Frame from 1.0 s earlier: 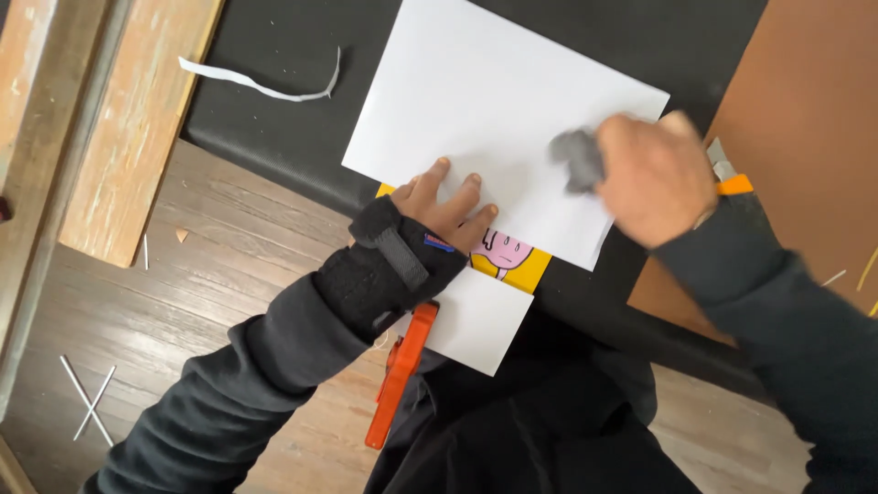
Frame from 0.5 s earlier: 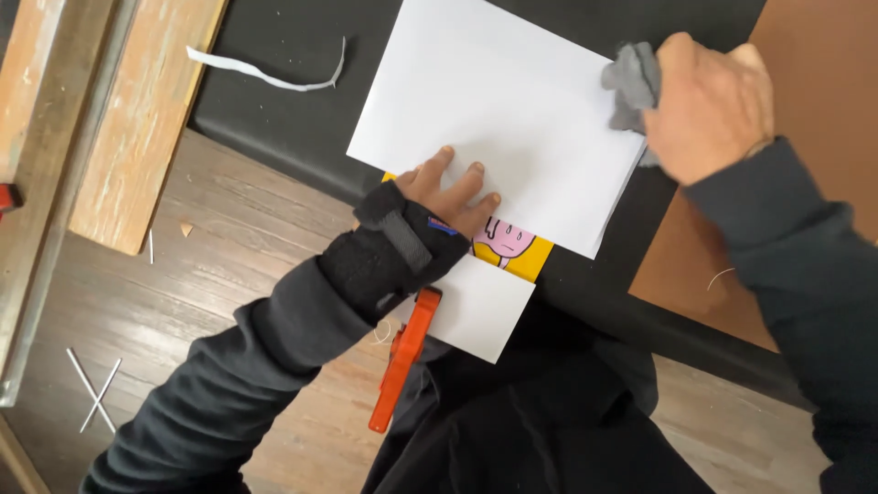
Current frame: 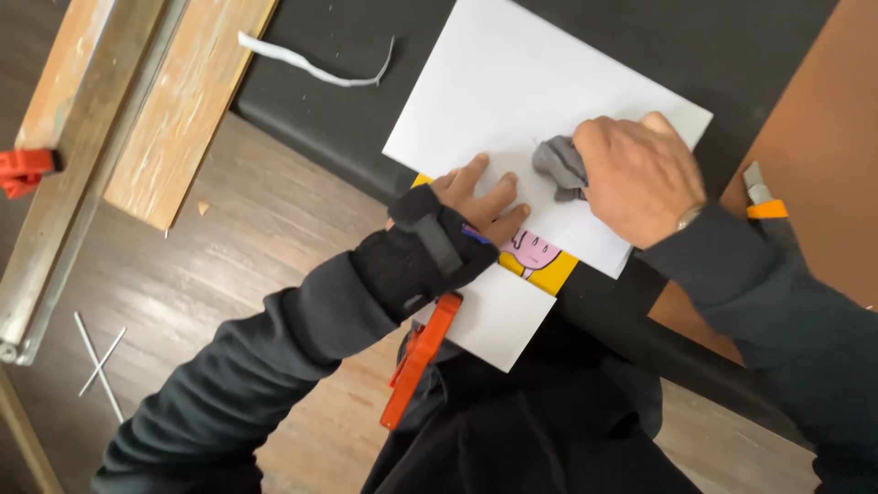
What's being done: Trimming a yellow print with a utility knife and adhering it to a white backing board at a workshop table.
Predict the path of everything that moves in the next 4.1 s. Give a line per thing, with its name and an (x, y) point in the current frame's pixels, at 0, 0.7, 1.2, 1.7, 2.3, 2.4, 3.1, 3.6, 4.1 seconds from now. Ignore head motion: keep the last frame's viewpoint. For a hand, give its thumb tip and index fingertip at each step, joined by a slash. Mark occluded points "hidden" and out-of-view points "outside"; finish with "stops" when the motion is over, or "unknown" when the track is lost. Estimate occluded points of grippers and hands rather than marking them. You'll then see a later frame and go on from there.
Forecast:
grey cloth rag: (562, 166) (498, 146) (532, 27) (438, 126) (469, 20) (428, 117) (481, 62) (504, 35) (464, 26)
left hand: (502, 230)/(526, 206) (503, 230)/(516, 213) (505, 227)/(518, 207) (503, 228)/(512, 210) (494, 230)/(511, 205) (498, 225)/(509, 203) (596, 249)/(625, 157) (494, 222)/(496, 191) (496, 222)/(499, 184)
right hand: (589, 164)/(594, 153) (537, 128)/(531, 123) (552, 28)/(558, 27) (473, 92)/(468, 89) (496, 24)/(491, 14) (458, 91)/(445, 78) (508, 39)/(508, 42) (537, 16)/(539, 16) (495, 32)/(489, 28)

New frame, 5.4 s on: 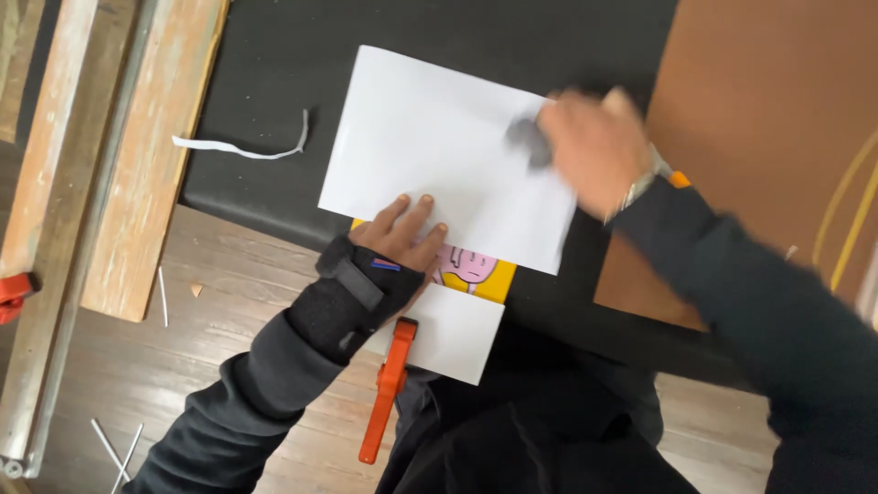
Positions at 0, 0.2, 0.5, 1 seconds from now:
grey cloth rag: (531, 141) (664, 50) (773, 63) (773, 63)
black and orange utility knife: (678, 180) (678, 180) (684, 208) (816, 193)
right hand: (558, 132)/(555, 127) (690, 50)/(714, 24) (660, 223)/(689, 160) (787, 225)/(810, 198)

